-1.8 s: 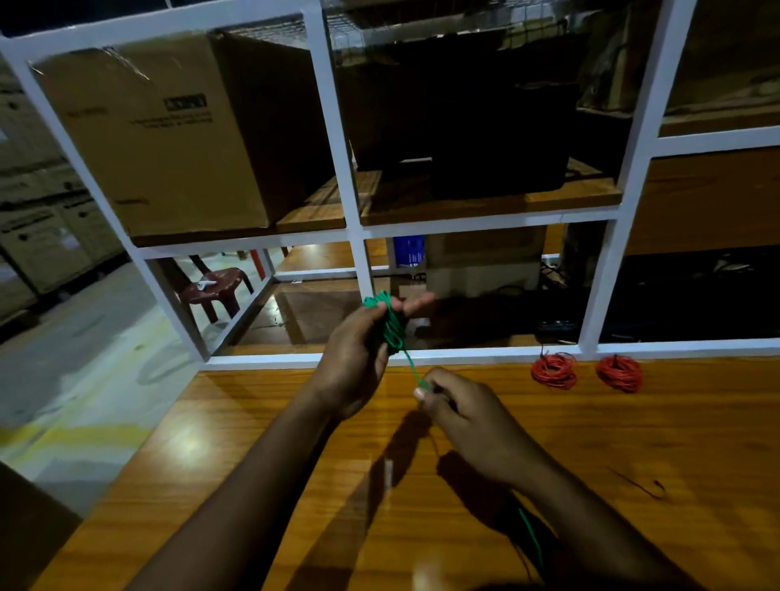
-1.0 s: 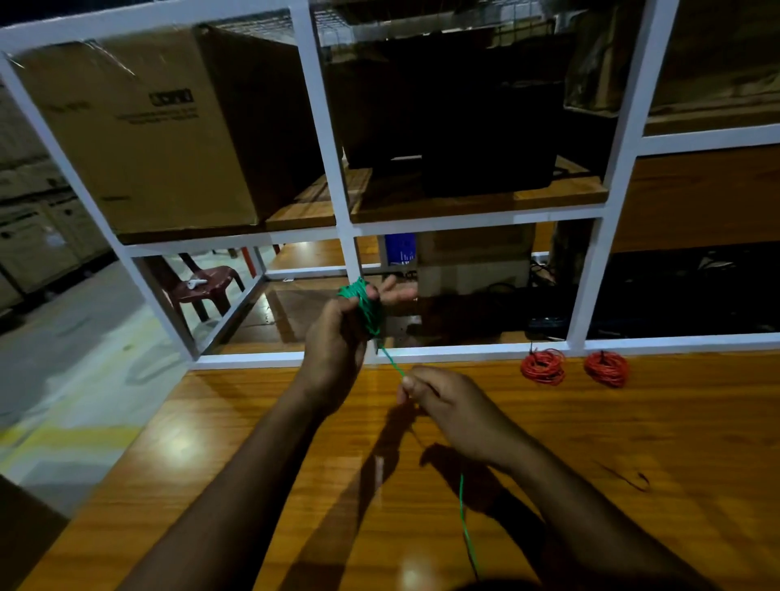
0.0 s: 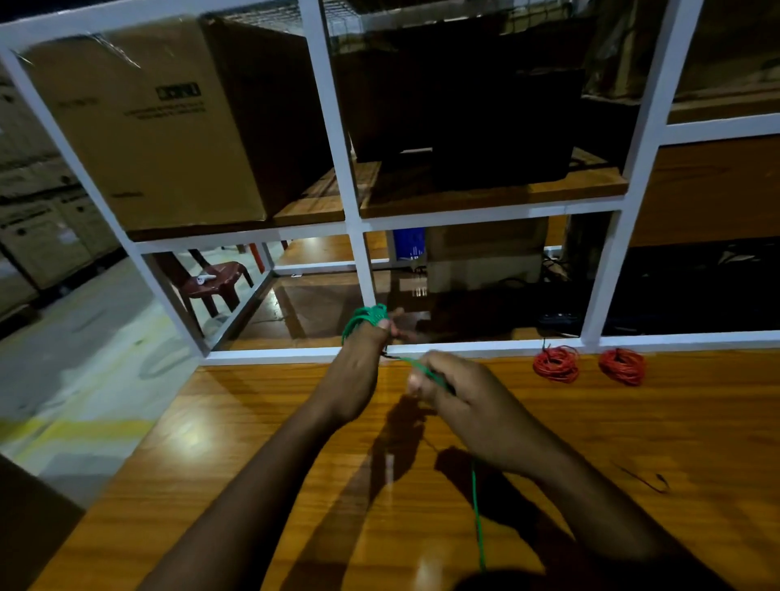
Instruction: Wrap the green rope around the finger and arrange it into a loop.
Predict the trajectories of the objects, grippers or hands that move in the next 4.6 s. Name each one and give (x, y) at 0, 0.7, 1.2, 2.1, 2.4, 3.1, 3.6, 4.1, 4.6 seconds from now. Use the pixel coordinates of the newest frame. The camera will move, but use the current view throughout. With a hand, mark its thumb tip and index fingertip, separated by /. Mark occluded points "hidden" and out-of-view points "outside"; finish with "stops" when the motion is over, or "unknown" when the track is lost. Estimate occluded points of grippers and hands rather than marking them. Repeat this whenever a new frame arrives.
green rope: (367, 318) (365, 318) (423, 367) (423, 338) (387, 325) (444, 371) (440, 369) (465, 380) (501, 404)
left hand: (381, 319)/(416, 335) (352, 296)/(385, 299) (399, 322)/(424, 391) (394, 306)/(417, 351) (373, 305)/(412, 317) (428, 337)/(414, 382) (421, 337)/(407, 379) (455, 339)/(454, 386) (509, 360)/(512, 402)
right hand: (408, 373)/(409, 394) (406, 373)/(410, 407) (467, 296)/(465, 315) (455, 333)/(446, 353) (407, 404)/(402, 423) (452, 336)/(445, 338) (450, 358)/(429, 329) (465, 364)/(453, 352) (509, 379)/(491, 386)

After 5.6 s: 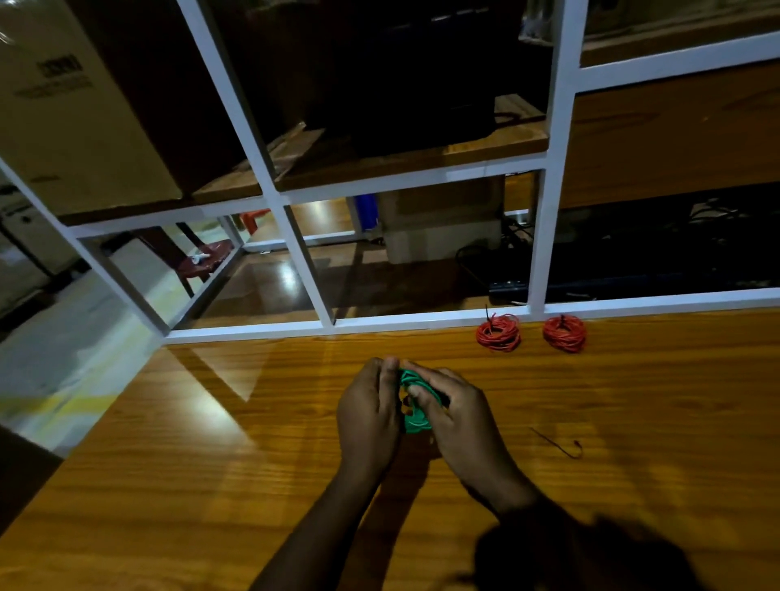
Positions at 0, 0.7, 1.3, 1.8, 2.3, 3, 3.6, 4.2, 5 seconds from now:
green rope: (417, 402) (367, 394) (360, 432) (400, 424) (452, 387) (436, 393) (423, 401) (443, 426) (443, 410)
left hand: (396, 361)/(402, 382) (364, 387)/(374, 383) (349, 410)/(361, 405) (391, 400)/(407, 391) (437, 373)/(441, 362) (434, 387)/(447, 387) (411, 393)/(424, 389) (427, 395)/(438, 415) (424, 394)/(432, 403)
right hand: (413, 384)/(406, 353) (385, 363)/(364, 358) (385, 405)/(376, 399) (418, 398)/(416, 398) (451, 393)/(452, 366) (450, 382)/(444, 383) (438, 381)/(441, 395) (451, 390)/(447, 410) (454, 385)/(439, 376)

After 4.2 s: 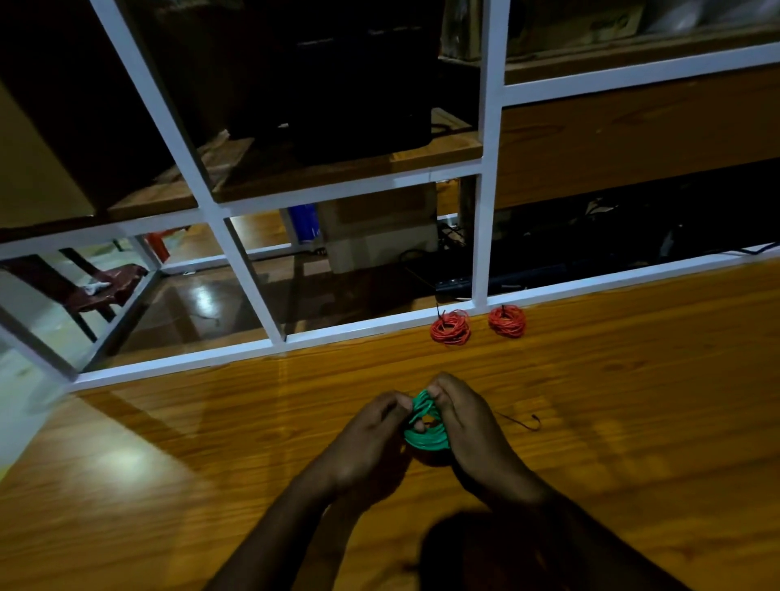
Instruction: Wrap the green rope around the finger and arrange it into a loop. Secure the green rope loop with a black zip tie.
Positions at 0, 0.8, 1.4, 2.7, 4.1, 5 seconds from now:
green rope: (427, 422) (423, 407) (470, 437) (468, 419) (415, 404) (419, 397)
black zip tie: (522, 423) (522, 423) (522, 423) hidden (427, 418) (417, 396)
left hand: (409, 394)/(419, 412) (402, 394)/(411, 402) (457, 406)/(457, 428) (459, 400)/(457, 412) (404, 398)/(412, 403) (415, 388)/(422, 393)
right hand: (429, 385)/(428, 406) (431, 380)/(413, 374) (473, 414)/(455, 404) (480, 388)/(466, 382) (432, 428)/(437, 426) (425, 409)/(430, 378)

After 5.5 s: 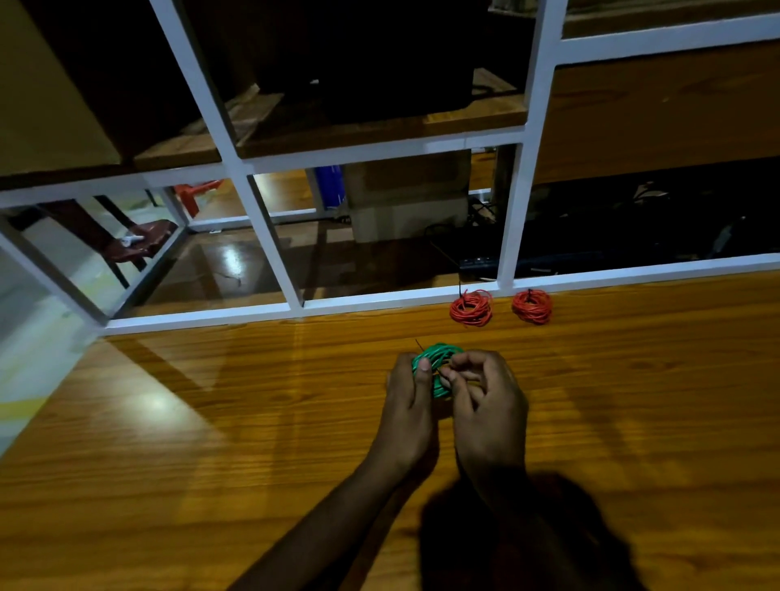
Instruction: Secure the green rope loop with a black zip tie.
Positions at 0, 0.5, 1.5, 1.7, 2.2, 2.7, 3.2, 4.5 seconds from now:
green rope: (436, 369) (427, 370) (433, 381) (436, 387) (445, 396) (451, 389) (449, 387) (440, 366)
black zip tie: (429, 359) (424, 353) (445, 362) (445, 358) (444, 369) (451, 359) (452, 357) (420, 353)
left hand: (426, 358)/(438, 364) (422, 366)/(429, 364) (442, 378)/(442, 365) (433, 368)/(446, 360) (435, 360)/(445, 360) (436, 359)/(450, 359) (431, 362)/(444, 359) (412, 353)/(425, 341)
right hand: (453, 372)/(455, 356) (439, 377)/(437, 357) (446, 355)/(447, 339) (447, 355)/(446, 335) (447, 356)/(458, 315) (450, 366)/(456, 331) (455, 343)/(457, 322) (439, 373)/(447, 363)

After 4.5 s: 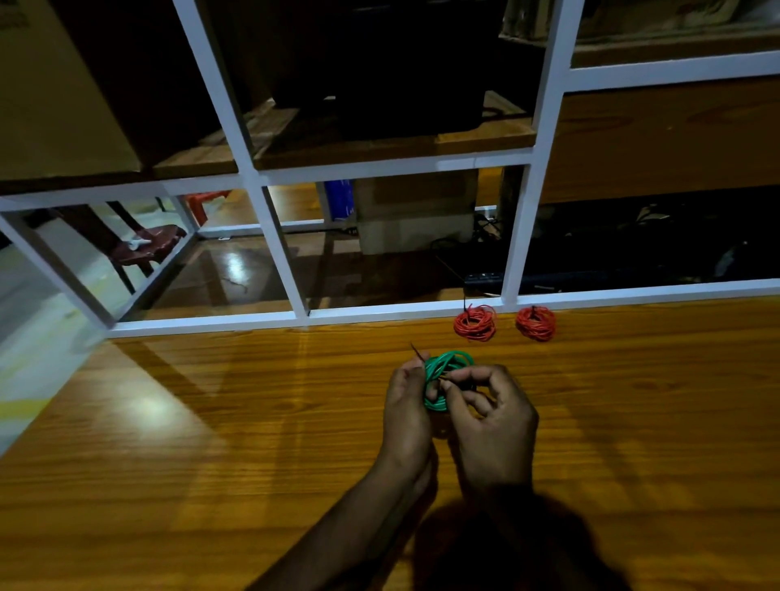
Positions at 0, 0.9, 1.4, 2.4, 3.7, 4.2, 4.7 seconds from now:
green rope: (446, 379) (455, 385) (451, 388) (447, 384) (458, 383) stops
black zip tie: (427, 366) (457, 366) (453, 363) (446, 355) (458, 356) (461, 364) (464, 364)
left hand: (418, 365)/(432, 354) (447, 365)/(456, 373) (447, 364)/(453, 363) (441, 362)/(450, 356) (448, 360)/(453, 356) (448, 365)/(454, 364) (450, 367)/(457, 365)
right hand: (445, 386)/(453, 376) (462, 362)/(481, 331) (457, 359)/(474, 332) (455, 361)/(454, 350) (466, 359)/(469, 354) (468, 369)/(469, 365) (473, 370)/(472, 363)

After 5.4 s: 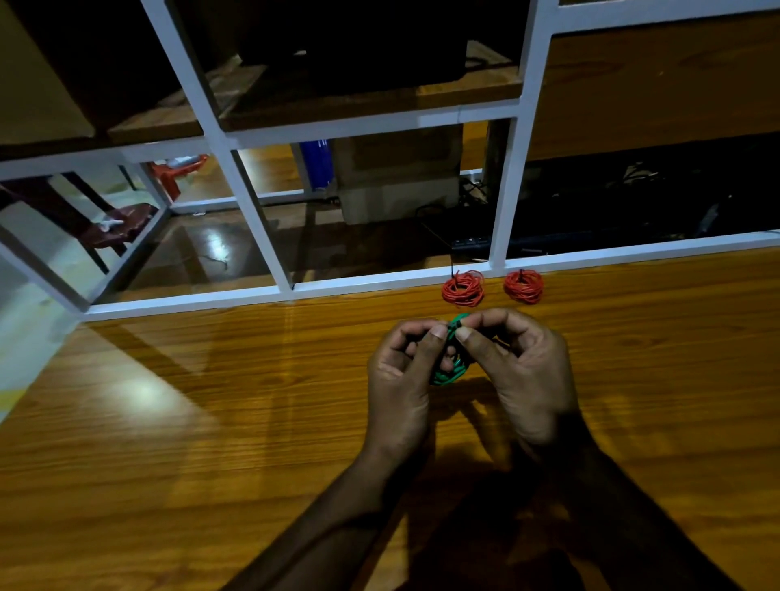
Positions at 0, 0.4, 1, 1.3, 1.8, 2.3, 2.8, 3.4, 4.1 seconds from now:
green rope: (450, 352) (450, 352) (450, 355) (449, 357) (444, 356) (433, 351) (452, 378) (429, 358) (461, 358)
black zip tie: (453, 330) (454, 329) (453, 330) (453, 332) (451, 330) (450, 334) (458, 335) (449, 349) (457, 322)
left hand: (439, 331)/(444, 330) (441, 329)/(447, 331) (443, 333)/(448, 335) (442, 337)/(450, 335) (440, 333)/(450, 332) (431, 330)/(433, 313) (446, 342)/(445, 352) (439, 340)/(443, 331) (451, 338)/(455, 339)
right hand: (461, 333)/(463, 326) (463, 333)/(464, 327) (459, 335)/(462, 330) (457, 335)/(459, 334) (457, 334)/(460, 327) (461, 329)/(457, 327) (466, 312)/(463, 318) (456, 318)/(450, 325) (471, 332)/(458, 340)

